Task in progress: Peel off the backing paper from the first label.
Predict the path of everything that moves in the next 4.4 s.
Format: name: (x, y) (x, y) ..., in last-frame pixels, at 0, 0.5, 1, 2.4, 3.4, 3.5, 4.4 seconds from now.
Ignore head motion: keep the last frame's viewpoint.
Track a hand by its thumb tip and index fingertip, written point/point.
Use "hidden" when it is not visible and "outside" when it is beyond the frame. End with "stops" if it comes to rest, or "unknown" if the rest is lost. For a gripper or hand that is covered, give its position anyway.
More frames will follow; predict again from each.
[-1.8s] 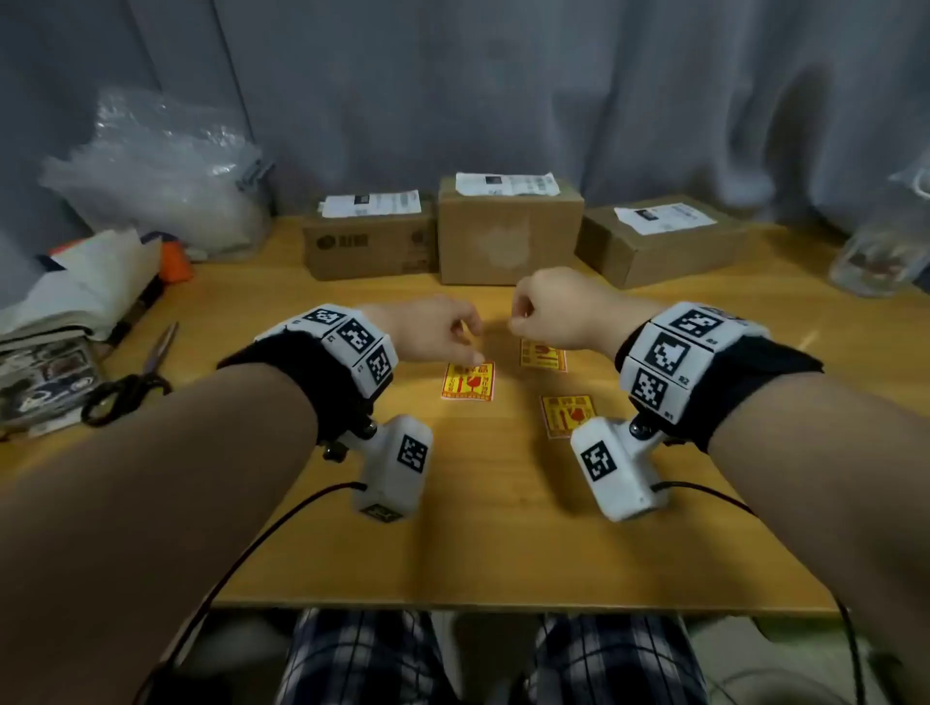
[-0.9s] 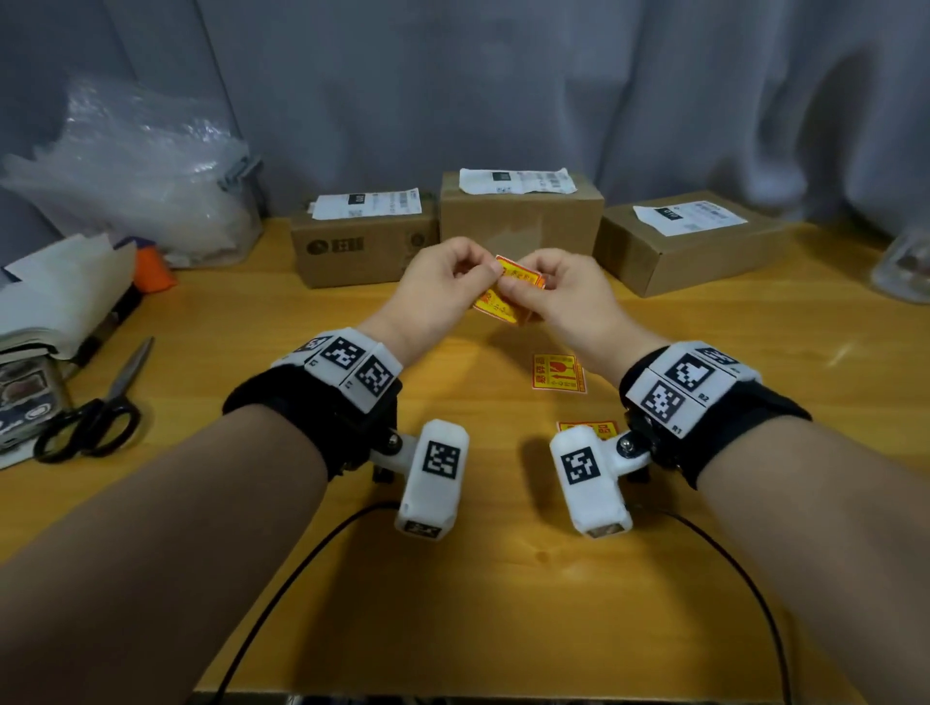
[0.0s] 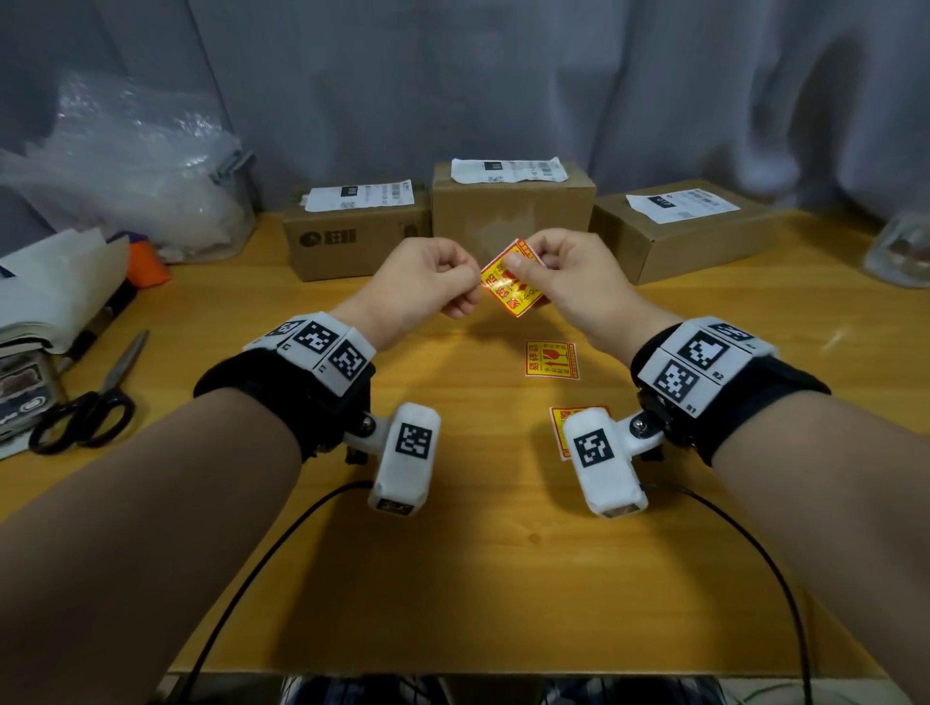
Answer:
yellow and red fragile label: (513, 279) (510, 295) (515, 278) (520, 283) (485, 283) (484, 284) (500, 287)
left hand: (476, 275)/(482, 282) (483, 272)/(483, 276) (481, 298)/(485, 305) (491, 296)/(494, 300) (485, 285)/(489, 288) (483, 286)/(490, 289) (495, 276)/(497, 290)
right hand: (504, 259)/(505, 262) (489, 270)/(486, 273) (500, 250)/(498, 252) (503, 257)/(501, 257) (491, 280)/(485, 285) (493, 280)/(486, 288) (502, 273)/(495, 267)

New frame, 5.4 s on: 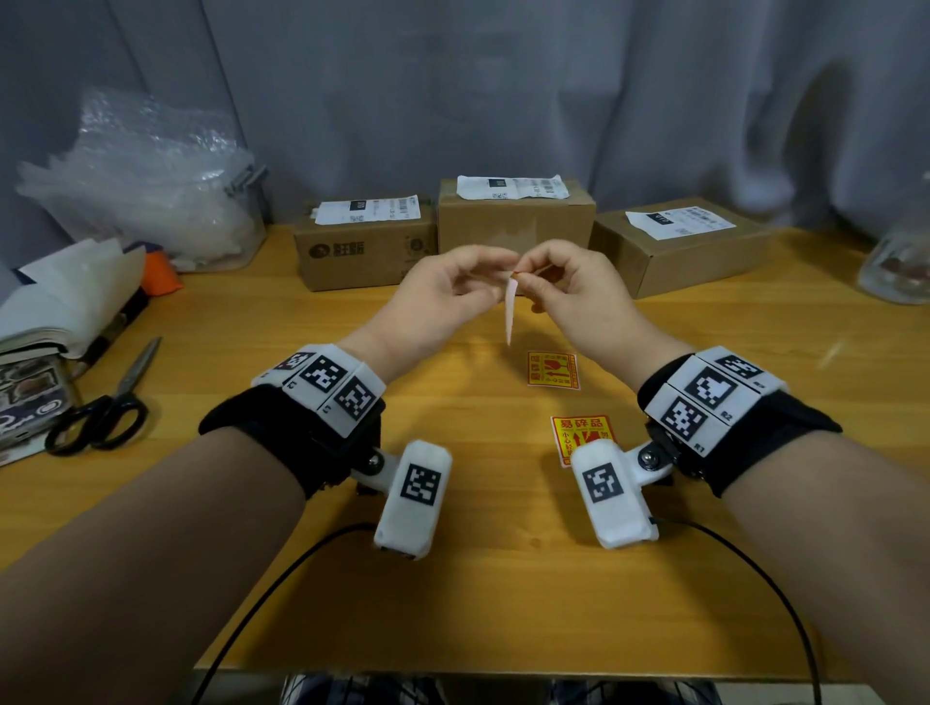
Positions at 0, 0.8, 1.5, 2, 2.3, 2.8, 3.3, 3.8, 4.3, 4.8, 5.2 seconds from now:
yellow and red fragile label: (510, 308) (511, 278) (507, 266) (513, 298) (521, 290) (524, 299) (517, 301) (520, 272) (526, 287) (521, 300) (528, 270)
white backing paper: hidden hidden hidden hidden (495, 292) (498, 294) (495, 305) (486, 268) (496, 278) (495, 298) (495, 282)
left hand: (501, 290)/(514, 262) (482, 268)/(483, 272) (506, 272)/(500, 262) (497, 293)/(502, 293) (507, 297)/(505, 290) (504, 297)/(506, 299) (505, 273)/(503, 275) (475, 254)/(479, 253) (488, 265)/(495, 257) (503, 283)/(514, 249) (494, 260)/(497, 258)
right hand: (514, 277)/(511, 277) (517, 272)/(518, 275) (508, 264)/(527, 271) (518, 297)/(535, 287) (511, 290)/(526, 283) (519, 288)/(524, 243) (514, 277)/(519, 286) (533, 259)/(533, 266) (512, 265)/(526, 243) (514, 276)/(513, 270) (526, 247)/(522, 246)

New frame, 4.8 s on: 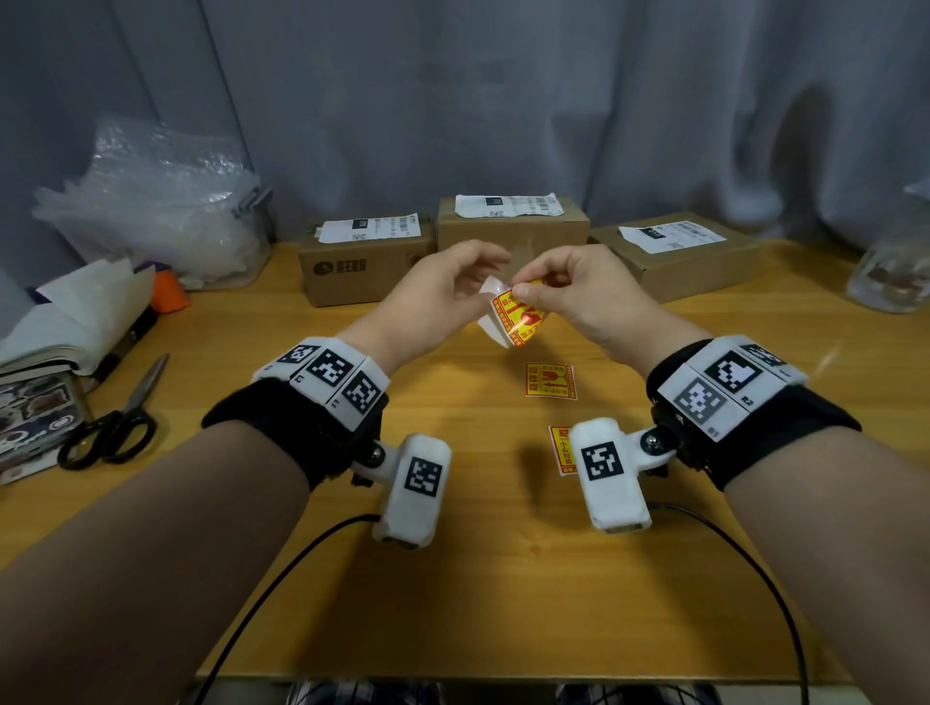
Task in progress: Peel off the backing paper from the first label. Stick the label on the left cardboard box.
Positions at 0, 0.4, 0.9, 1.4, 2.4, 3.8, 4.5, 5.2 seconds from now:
yellow and red fragile label: (517, 314) (524, 286) (528, 276) (561, 258) (542, 297) (529, 288) (521, 281) (523, 302)
white backing paper: (493, 313) (492, 297) (492, 287) (471, 288) (500, 380) stops
left hand: (501, 298)/(511, 265) (491, 276)/(494, 274) (480, 276)/(479, 276) (447, 286)/(453, 282) (517, 315)/(516, 320) (509, 315)/(515, 325) (498, 308)/(503, 310) (497, 344)/(487, 340)
right hand: (511, 291)/(510, 285) (522, 263)/(518, 262) (532, 253)/(527, 253) (573, 228)/(568, 227) (522, 292)/(526, 268) (510, 301)/(514, 260) (502, 293)/(511, 251) (502, 294)/(507, 242)

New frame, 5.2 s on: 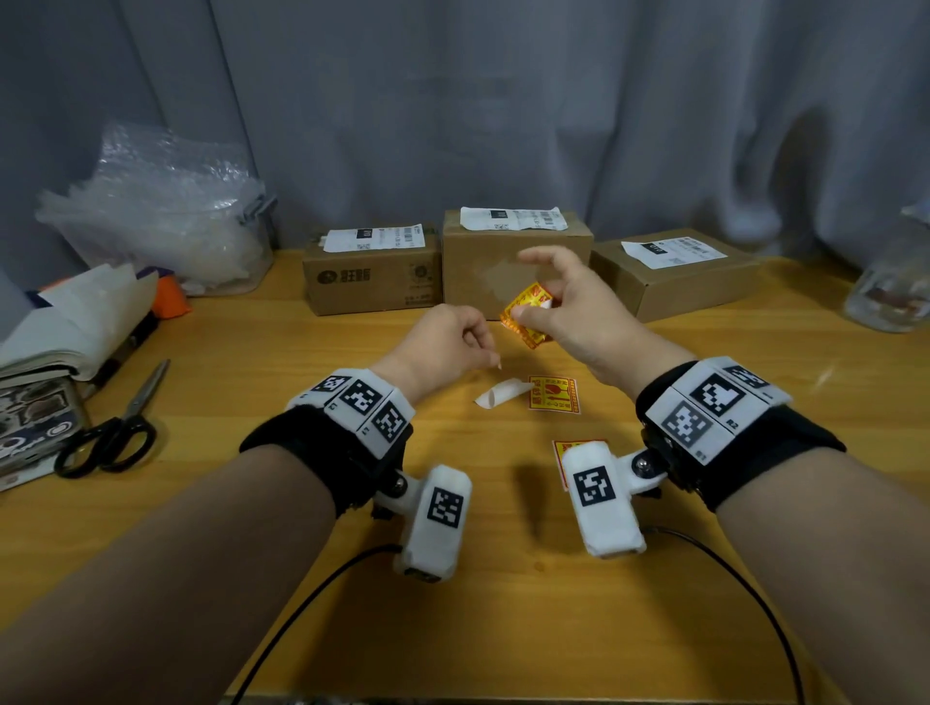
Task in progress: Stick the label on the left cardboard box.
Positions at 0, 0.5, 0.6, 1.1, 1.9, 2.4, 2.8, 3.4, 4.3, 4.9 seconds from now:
yellow and red fragile label: (529, 315) (492, 302) (477, 307) (431, 278) (423, 267) (501, 275) (485, 266) (469, 271) (471, 276) (467, 281)
small cardboard box with printed logo: (372, 270) (372, 270) (372, 270) (372, 270) (380, 277) (437, 296) (431, 286) stops
left hand: (502, 357)/(492, 353) (477, 287)/(480, 290) (476, 288)/(465, 291) (418, 264)/(405, 246) (371, 258)/(335, 240) (431, 251)/(402, 272) (430, 237)/(432, 245) (447, 227)/(433, 249) (454, 281)/(432, 247) (449, 246)/(426, 253)
right hand: (508, 307)/(513, 256) (494, 300)/(480, 268) (475, 304)/(460, 266) (436, 267)/(432, 272) (417, 260)/(422, 268) (492, 260)/(500, 271) (472, 244)/(492, 257) (453, 251)/(478, 265) (456, 255)/(482, 270) (454, 246)/(502, 269)

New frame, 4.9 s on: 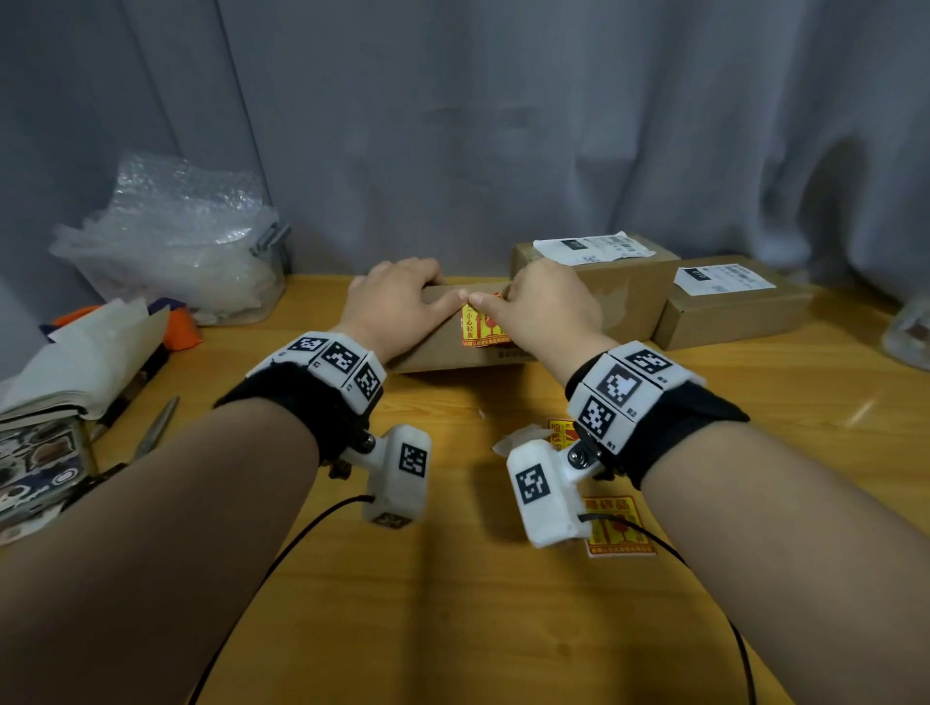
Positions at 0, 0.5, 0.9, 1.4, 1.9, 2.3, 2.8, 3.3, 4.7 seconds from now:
yellow and red fragile label: (484, 323) (489, 328) (486, 326) (487, 325) (486, 322) (485, 325) (485, 324) (461, 366) hidden
small cardboard box with printed logo: (445, 329) (455, 333) (454, 332) (450, 332) (452, 328) (454, 330) (455, 329) (438, 354) (428, 305)
left hand: (466, 287)/(441, 292) (475, 294)/(442, 298) (482, 290)/(443, 298) (482, 286)/(444, 299) (490, 324)/(441, 291) (475, 305)/(441, 295) (489, 349)/(439, 291) (456, 350)/(443, 308) (494, 269)/(479, 283)
right hand: (471, 288)/(521, 313) (491, 297)/(509, 269) (496, 355)/(499, 284) (472, 361)/(498, 282) (494, 291)/(498, 274) (494, 295)/(497, 279) (493, 293)/(496, 282) (467, 354)/(481, 315) (550, 317)/(544, 324)

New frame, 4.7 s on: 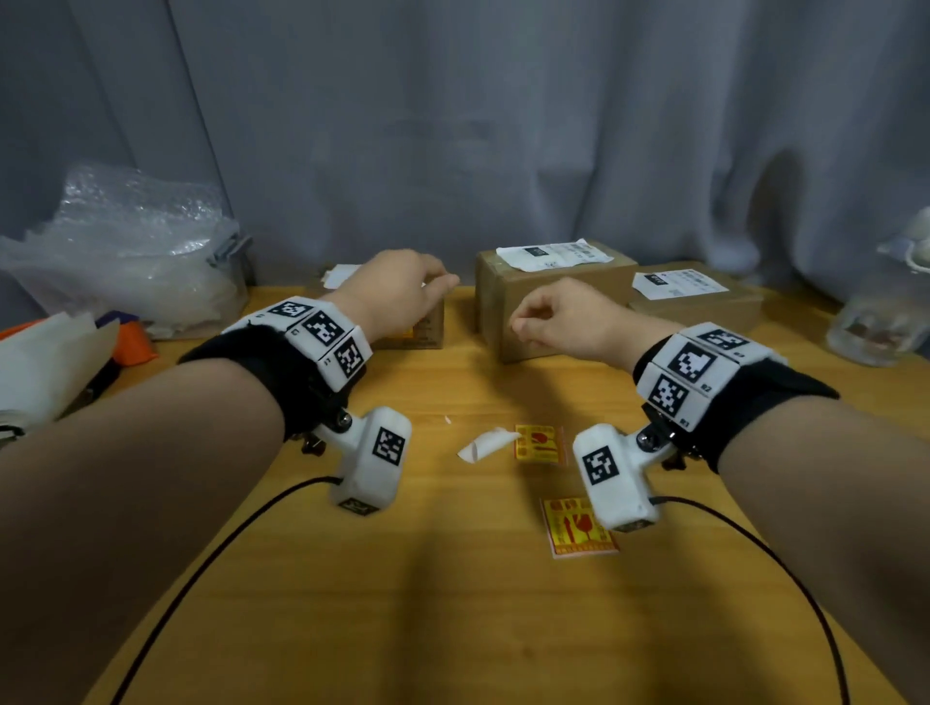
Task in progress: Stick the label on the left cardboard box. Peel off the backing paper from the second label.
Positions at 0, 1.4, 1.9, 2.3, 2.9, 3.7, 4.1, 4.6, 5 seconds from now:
yellow and red fragile label: (539, 443) (551, 413) (554, 404) (576, 414) (590, 414) (549, 381) stops
left hand: (456, 275)/(443, 290) (544, 380)/(540, 375) (516, 369)/(523, 378) (535, 386)/(540, 394) (548, 388)/(554, 398) (541, 382)/(548, 394) (540, 379)/(547, 393) (518, 373)/(527, 388) (542, 367)/(539, 373)
right hand: (513, 322)/(507, 330) (529, 421)/(525, 409) (529, 376)/(529, 376) (548, 386)/(547, 384) (558, 388)/(557, 386) (544, 379)/(560, 362) (542, 379)/(543, 387) (562, 369)/(556, 377) (547, 370)/(539, 379)

